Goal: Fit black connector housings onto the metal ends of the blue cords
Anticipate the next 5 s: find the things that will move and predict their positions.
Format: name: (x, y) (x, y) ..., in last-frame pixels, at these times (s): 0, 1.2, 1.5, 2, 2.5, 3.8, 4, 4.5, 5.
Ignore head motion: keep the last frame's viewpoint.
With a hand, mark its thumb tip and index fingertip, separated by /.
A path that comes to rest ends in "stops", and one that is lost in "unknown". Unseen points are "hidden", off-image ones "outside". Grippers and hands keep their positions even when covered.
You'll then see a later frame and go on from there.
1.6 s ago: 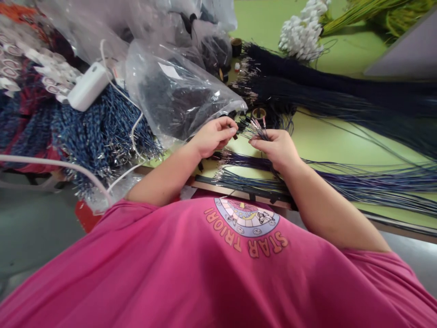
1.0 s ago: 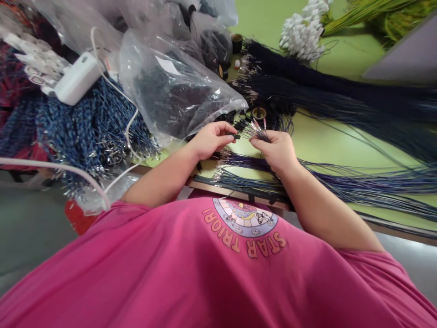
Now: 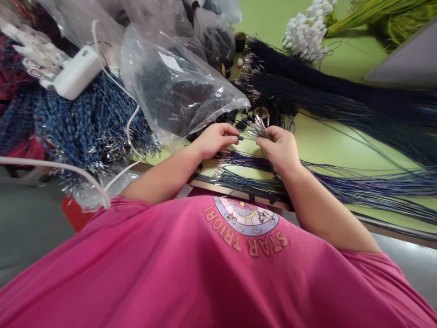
bunch of blue cords with metal ends: (264, 133) (257, 139) (270, 130) (251, 146) (266, 132) (264, 137) (265, 137) (262, 137) (256, 135)
left hand: (238, 140)/(238, 135) (243, 147)/(242, 141) (240, 142)/(240, 138) (236, 127)/(244, 121) (239, 134)/(232, 132) (238, 137)/(240, 134) (239, 138)/(240, 134) (244, 144)/(245, 140) (238, 137)/(239, 134)
right hand: (257, 139)/(258, 141) (250, 144)/(253, 150) (262, 138)/(258, 140) (244, 150)/(243, 153) (257, 141)/(256, 144) (259, 142)/(258, 148) (259, 142)/(258, 147) (254, 143)/(253, 147) (255, 140)/(254, 138)

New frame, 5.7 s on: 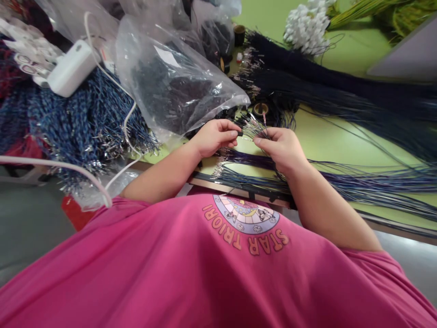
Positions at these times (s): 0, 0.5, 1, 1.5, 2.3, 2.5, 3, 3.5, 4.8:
bunch of blue cords with metal ends: (262, 134) (264, 130) (264, 130) (256, 135) (250, 143) (250, 142) (256, 136) (265, 132) (269, 131)
black connector housing: (240, 133) (242, 134) (243, 135) (247, 141) hidden hidden hidden hidden hidden
black connector housing: hidden hidden hidden hidden hidden hidden hidden (231, 127) (243, 132)
left hand: (239, 135)/(239, 131) (240, 136)/(241, 131) (241, 139)/(242, 133) (245, 145)/(246, 138) (220, 142)/(222, 142) (215, 155)/(218, 145) (204, 148)/(212, 136) (231, 125)/(230, 122) (242, 132)/(240, 129)
right hand: (253, 140)/(255, 144) (257, 134)/(260, 146) (257, 137)/(260, 146) (252, 140)/(254, 149) (243, 151)/(242, 152) (244, 150)/(243, 151) (248, 146)/(246, 146) (258, 143)/(254, 142) (261, 139)/(259, 143)

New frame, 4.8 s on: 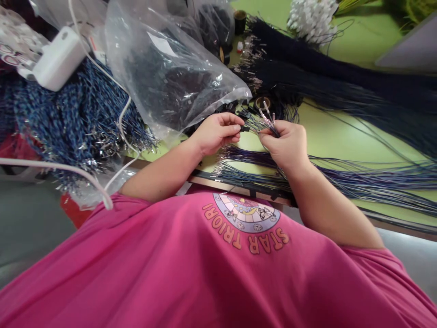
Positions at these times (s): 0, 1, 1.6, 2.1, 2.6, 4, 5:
bunch of blue cords with metal ends: (272, 128) (275, 122) (274, 128) (264, 128) (246, 145) (264, 133) (259, 136)
left hand: (243, 129)/(242, 125) (238, 125)/(236, 123) (241, 126)/(240, 123) (244, 129)/(245, 126) (234, 118)/(241, 110) (239, 138)/(241, 135) (242, 142)/(243, 140)
right hand: (263, 135)/(261, 140) (266, 129)/(266, 134) (261, 132)/(259, 135) (258, 131)/(260, 141) (242, 150)/(241, 152) (255, 138)/(254, 142) (250, 140)/(251, 145)

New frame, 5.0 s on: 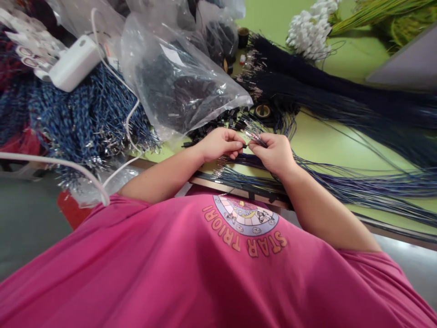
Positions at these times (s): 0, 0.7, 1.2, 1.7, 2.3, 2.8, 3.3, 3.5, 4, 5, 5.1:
bunch of blue cords with metal ends: (258, 140) (265, 137) (259, 138) (248, 138) (249, 149) (259, 135) (267, 133) (265, 134) (266, 134) (257, 138) (257, 138)
black connector housing: (244, 146) (239, 136) (241, 141) hidden hidden hidden hidden hidden hidden hidden hidden
black connector housing: hidden hidden hidden hidden hidden hidden hidden hidden (240, 132) (244, 141) (244, 143)
left hand: (242, 146)/(243, 144) (237, 137)/(238, 133) (240, 143)/(241, 138) (242, 122)/(246, 119) (223, 147)/(228, 141) (225, 133)/(229, 129) (240, 123)/(236, 126) (244, 129)/(237, 131) (239, 135)/(237, 129) (242, 143)/(244, 139) (242, 144)/(244, 141)
right hand: (250, 144)/(251, 149) (255, 142)/(254, 144) (252, 141)/(254, 149) (251, 141)/(246, 144) (243, 154)/(244, 156) (251, 143)/(250, 145) (256, 140)/(255, 140) (255, 142)/(255, 142) (257, 142)/(256, 142) (251, 144)/(250, 147) (251, 144)/(250, 147)

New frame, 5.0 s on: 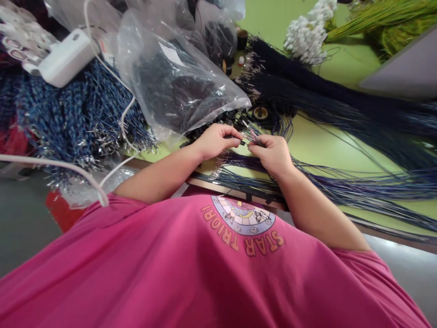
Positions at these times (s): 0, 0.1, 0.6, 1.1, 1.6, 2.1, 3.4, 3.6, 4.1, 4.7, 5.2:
bunch of blue cords with metal ends: (255, 140) (255, 140) (257, 136) (263, 135) (261, 136) (262, 136) (258, 136) (241, 155) (242, 152) (261, 135) (263, 138)
left hand: (241, 145)/(243, 141) (241, 146)/(242, 142) (240, 140)/(241, 138) (240, 137)/(239, 133) (242, 139)/(241, 135) (243, 139)/(241, 135) (241, 126)/(243, 125) (243, 117)/(244, 116) (225, 141)/(233, 129) (235, 141)/(235, 134) (239, 142)/(241, 138)
right hand: (250, 146)/(248, 149) (250, 146)/(249, 149) (251, 142)/(250, 140) (256, 138)/(255, 136) (255, 143)/(253, 143) (256, 142)/(255, 144) (255, 140)/(249, 141) (242, 153)/(237, 153) (242, 154)/(240, 156) (252, 141)/(250, 145) (256, 142)/(252, 144)

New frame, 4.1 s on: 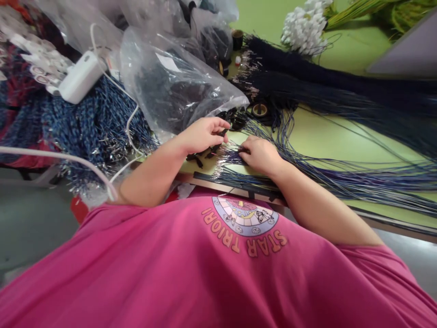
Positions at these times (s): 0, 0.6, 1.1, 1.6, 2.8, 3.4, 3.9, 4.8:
bunch of blue cords with metal ends: (242, 150) (259, 132) (261, 135) (252, 141) (254, 135) (253, 141) (253, 139) (255, 136)
black connector housing: hidden (232, 134) (236, 136) (243, 141) (238, 137) (241, 141) (241, 142) (247, 139)
left hand: (223, 140)/(231, 128) (233, 140)/(233, 133) (237, 141)/(239, 136) (243, 146)/(243, 141) (237, 141)/(239, 137) (240, 145)/(242, 140) (241, 148)/(242, 141) (247, 144)/(246, 137)
right hand: (242, 152)/(241, 154) (250, 139)/(249, 143) (254, 140)/(251, 141) (247, 143)/(249, 149) (252, 143)/(251, 149) (249, 146)/(253, 151) (249, 146)/(251, 153) (254, 141)/(255, 145)

